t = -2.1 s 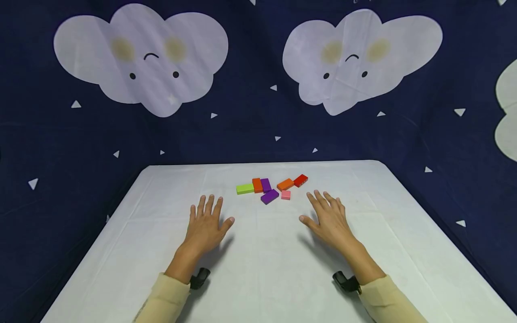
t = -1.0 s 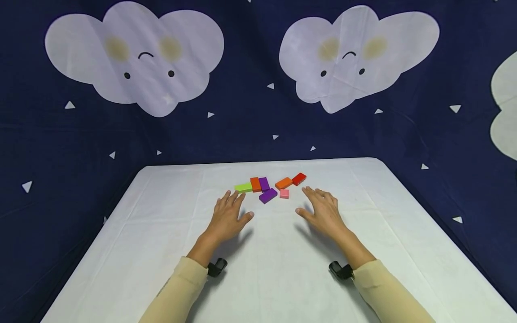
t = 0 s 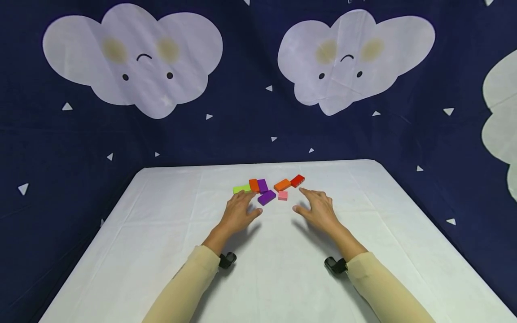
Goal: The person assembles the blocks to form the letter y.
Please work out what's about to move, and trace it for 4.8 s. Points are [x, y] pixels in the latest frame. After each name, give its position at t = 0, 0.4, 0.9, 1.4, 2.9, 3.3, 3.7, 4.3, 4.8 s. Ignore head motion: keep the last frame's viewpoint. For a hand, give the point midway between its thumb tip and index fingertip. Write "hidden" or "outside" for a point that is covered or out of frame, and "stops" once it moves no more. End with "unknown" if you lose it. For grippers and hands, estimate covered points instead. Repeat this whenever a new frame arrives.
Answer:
left hand: [259, 202] [265, 199] [275, 196] [280, 195] [285, 198] stops
right hand: [297, 198] [297, 197] [300, 191] [302, 188] [300, 177] [301, 176] [299, 178] stops

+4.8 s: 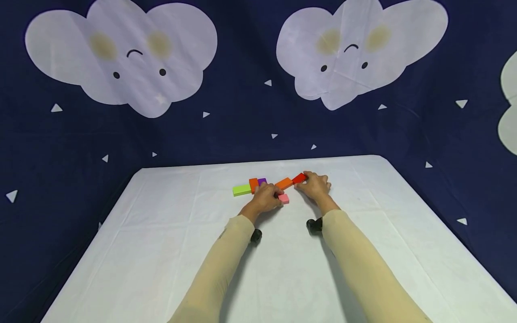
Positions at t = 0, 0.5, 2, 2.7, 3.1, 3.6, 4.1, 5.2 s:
small pink block: [284, 198] [285, 199] [271, 221] [270, 235] [271, 242] [272, 246] stops
red block: [300, 179] [301, 179] [296, 198] [292, 213] [289, 220] [287, 224] [286, 227] [284, 230]
left hand: [284, 200] [285, 199] [272, 222] [272, 238] [271, 245] stops
right hand: [301, 179] [303, 178] [298, 198] [295, 213] [292, 220] [290, 225] stops

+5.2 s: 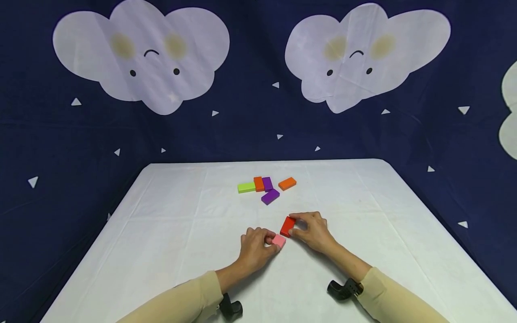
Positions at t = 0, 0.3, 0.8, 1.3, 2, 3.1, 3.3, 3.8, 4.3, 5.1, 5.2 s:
left hand: [278, 243] [278, 242] [279, 242] [279, 242] [279, 242] [279, 237] [282, 234] [286, 233] stops
right hand: [291, 225] [290, 226] [289, 226] [289, 227] [290, 227] [292, 220] [294, 216] [295, 206] [297, 190] [294, 177] [292, 177]

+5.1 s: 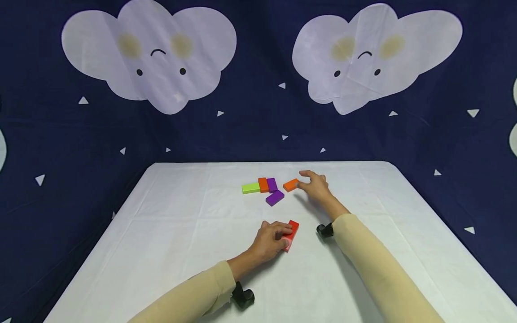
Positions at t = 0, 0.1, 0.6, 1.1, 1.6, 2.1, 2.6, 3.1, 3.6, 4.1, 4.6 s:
orange block: [291, 185] [291, 185] [291, 184] [292, 183] [293, 183] [297, 184] [301, 195] [301, 208] [301, 213] stops
right hand: [299, 178] [297, 179] [293, 180] [293, 182] [295, 183] [298, 183] [301, 194] [301, 207] [301, 213] stops

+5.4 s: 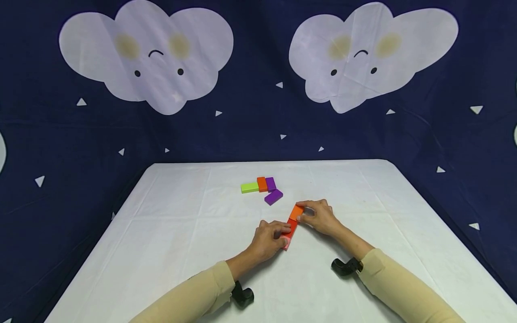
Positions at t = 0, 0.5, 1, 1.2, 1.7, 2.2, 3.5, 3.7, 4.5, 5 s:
left hand: [290, 236] [291, 236] [290, 235] [290, 235] [279, 227] [273, 217] [271, 197] stops

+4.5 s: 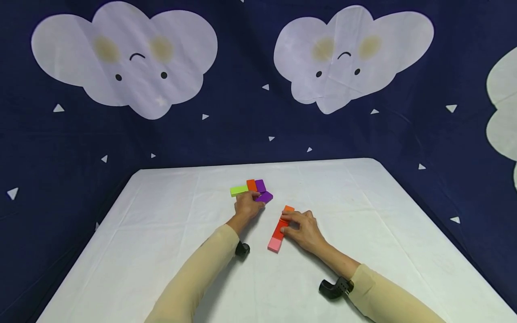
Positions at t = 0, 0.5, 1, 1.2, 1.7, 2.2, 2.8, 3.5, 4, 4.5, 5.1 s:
purple block: [264, 197] [264, 199] [262, 201] [259, 200] [255, 204] [254, 218] [256, 233] [259, 238] stops
left hand: [263, 200] [263, 201] [260, 202] [257, 201] [252, 203] [251, 218] [253, 232] [255, 236] stops

